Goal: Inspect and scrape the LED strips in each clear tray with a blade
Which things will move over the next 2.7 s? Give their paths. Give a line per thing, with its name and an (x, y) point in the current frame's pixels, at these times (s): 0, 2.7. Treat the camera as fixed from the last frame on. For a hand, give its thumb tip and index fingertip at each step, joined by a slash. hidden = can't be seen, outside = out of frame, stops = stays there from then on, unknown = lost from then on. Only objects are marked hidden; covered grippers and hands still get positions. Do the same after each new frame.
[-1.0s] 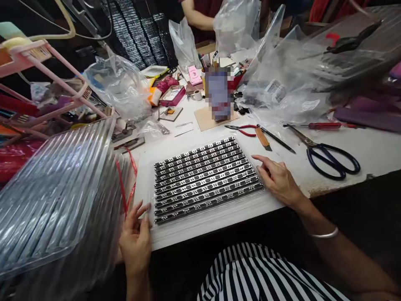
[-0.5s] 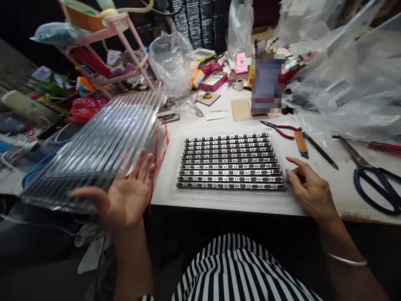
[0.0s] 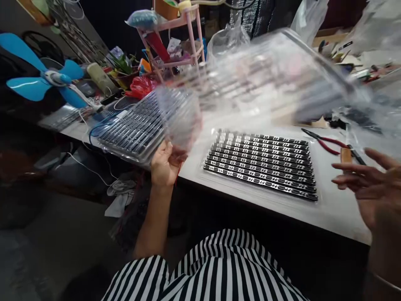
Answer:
clear tray of black LED strips: (258, 163) (251, 170)
empty clear plastic tray cover: (257, 84) (254, 168)
left hand: (174, 143)/(177, 136) (215, 141)/(208, 150)

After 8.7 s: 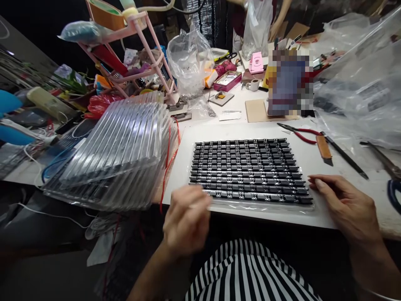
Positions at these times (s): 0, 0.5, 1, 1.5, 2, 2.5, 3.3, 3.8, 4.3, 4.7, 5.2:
clear tray of black LED strips: (246, 171) (246, 171) (245, 173) (242, 175) (243, 191) (245, 175) (245, 170) (247, 169) (250, 170) (253, 169) (254, 169)
left hand: (204, 208)/(208, 194) (208, 201)/(189, 169) (208, 201)/(192, 172) (209, 203)/(194, 177) (204, 225)/(184, 196) (199, 205)/(171, 173) (199, 201)/(175, 172) (200, 197)/(177, 170) (200, 194)/(177, 169) (203, 193)/(182, 170) (202, 194)/(183, 170)
right hand: (315, 181)/(311, 177) (312, 178)/(309, 169) (312, 180)/(310, 170) (309, 181)/(308, 170) (303, 238)/(312, 202) (304, 202)/(338, 176) (306, 200)/(330, 176) (305, 203)/(333, 174) (312, 203)/(341, 175) (312, 201)/(347, 172) (314, 200)/(347, 172)

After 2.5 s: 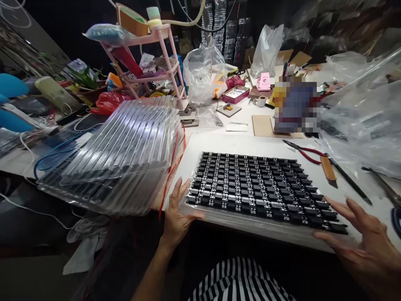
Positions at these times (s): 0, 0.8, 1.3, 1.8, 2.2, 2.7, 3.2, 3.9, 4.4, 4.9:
clear tray of black LED strips: (257, 189) (257, 183) (263, 181) (269, 183) (275, 183) (273, 185) (266, 185) (267, 186) (272, 186) (265, 186)
left hand: (204, 216)/(178, 179) (203, 211)/(181, 178) (205, 207)/(183, 176) (205, 204)/(183, 175) (209, 204)/(189, 176) (208, 204)/(190, 177) (208, 206)/(190, 177) (207, 208)/(190, 179) (207, 207)/(193, 179) (202, 210)/(194, 179)
right hand: (312, 223)/(349, 199) (313, 221)/(340, 199) (314, 224)/(344, 198) (321, 225)/(352, 199) (322, 223)/(358, 197) (324, 222)/(358, 197) (324, 221)/(354, 197) (322, 219)/(355, 196) (324, 222)/(362, 196) (313, 228)/(341, 197)

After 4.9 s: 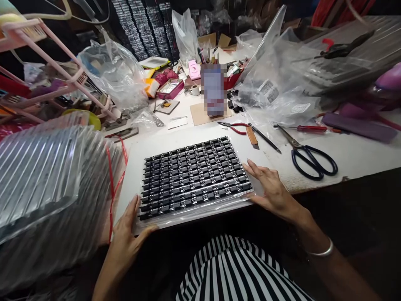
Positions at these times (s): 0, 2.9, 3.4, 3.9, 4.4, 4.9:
clear tray of black LED strips: (193, 177) (198, 180) (194, 181) (193, 182) (192, 185) (193, 187)
empty clear plastic tray cover: (34, 176) hidden (193, 177) (194, 179) (195, 180) (195, 182)
right hand: (245, 193)/(250, 161) (287, 161)/(253, 143) (244, 168)/(242, 157) (240, 162)/(239, 154) (244, 163)/(244, 152) (242, 162)/(242, 152)

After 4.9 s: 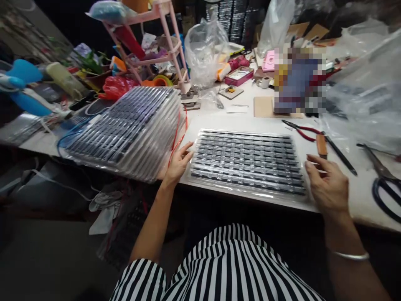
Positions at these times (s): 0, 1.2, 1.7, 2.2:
clear tray of black LED strips: (247, 165) (310, 208) (302, 205) outside
empty clear plastic tray cover: (247, 162) (298, 200) (297, 200) outside
right hand: (307, 162)/(307, 154) (391, 272)/(384, 244) (385, 278)/(353, 245) outside

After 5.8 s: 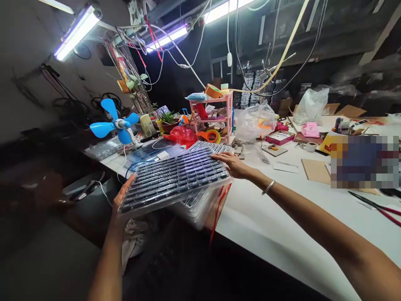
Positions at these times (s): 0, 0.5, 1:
clear tray of black LED strips: (175, 180) (194, 187) (319, 242)
right hand: (226, 167)/(212, 157) (282, 176)/(274, 168) outside

